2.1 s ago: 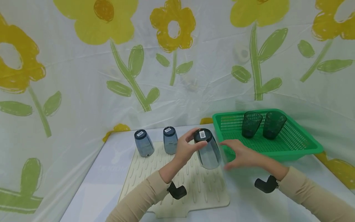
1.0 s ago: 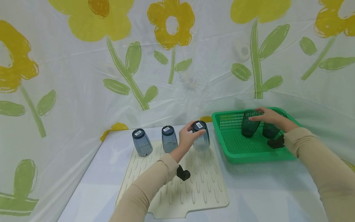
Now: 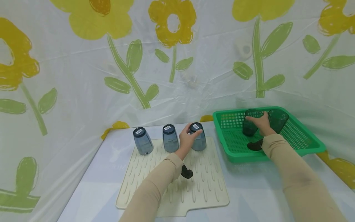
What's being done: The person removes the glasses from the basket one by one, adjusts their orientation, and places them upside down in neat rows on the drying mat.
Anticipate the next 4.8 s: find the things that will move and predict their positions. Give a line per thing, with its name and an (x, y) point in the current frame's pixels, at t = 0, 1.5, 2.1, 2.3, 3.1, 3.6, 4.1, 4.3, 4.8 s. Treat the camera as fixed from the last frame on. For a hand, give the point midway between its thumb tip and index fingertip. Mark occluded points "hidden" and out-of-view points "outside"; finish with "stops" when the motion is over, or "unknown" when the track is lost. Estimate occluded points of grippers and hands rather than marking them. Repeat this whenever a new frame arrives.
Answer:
blue-gray translucent glass: (252, 123) (248, 123) (242, 123) (240, 123) (234, 125) (226, 133) (218, 142) (216, 143) (213, 144)
left hand: (196, 127) (195, 128) (195, 129) (192, 130) (195, 137) (204, 148) (210, 158) (211, 160) (208, 159)
right hand: (255, 113) (253, 112) (245, 111) (243, 112) (237, 113) (231, 121) (225, 128) (224, 129) (223, 131)

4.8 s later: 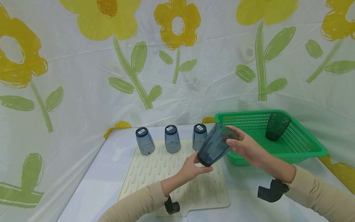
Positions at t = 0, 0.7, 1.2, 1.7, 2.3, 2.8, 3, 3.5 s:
blue-gray translucent glass: (215, 145) (213, 145) (212, 146) (210, 148) (208, 149) (198, 153) (191, 155) (171, 157)
left hand: (210, 160) (201, 157) (196, 151) (192, 145) (193, 140) (196, 140) (191, 143) (171, 147)
right hand: (225, 132) (229, 140) (228, 142) (225, 149) (220, 154) (216, 158) (218, 157) (233, 146)

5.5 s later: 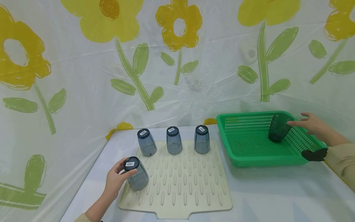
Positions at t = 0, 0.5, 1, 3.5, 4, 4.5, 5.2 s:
blue-gray translucent glass: (280, 128) (280, 128) (278, 127) (274, 120) (269, 119) (262, 122) (248, 131)
left hand: (130, 163) (131, 164) (130, 164) (131, 151) (138, 142) (153, 142) (174, 145)

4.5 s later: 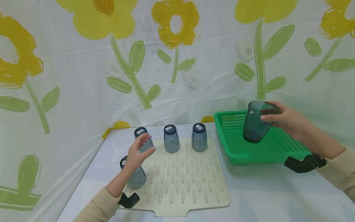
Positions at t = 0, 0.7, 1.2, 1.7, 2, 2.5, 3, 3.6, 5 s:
blue-gray translucent glass: (258, 121) (245, 131) (237, 137) (230, 143) (225, 146) (219, 149) (216, 148) (217, 149) (216, 157)
left hand: (150, 141) (172, 144) (186, 148) (200, 152) (206, 157) (213, 163) (210, 163) (205, 161) (199, 148)
right hand: (264, 109) (252, 120) (245, 125) (236, 131) (232, 134) (226, 137) (224, 137) (232, 144) (226, 163)

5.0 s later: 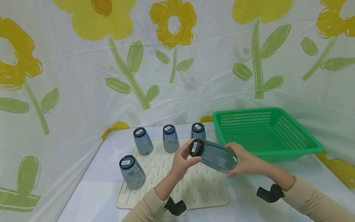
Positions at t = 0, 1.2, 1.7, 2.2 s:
blue-gray translucent glass: (214, 155) (199, 158) (188, 159) hidden
left hand: (198, 148) (198, 146) (186, 150) unknown
right hand: (224, 162) (209, 166) (208, 160) unknown

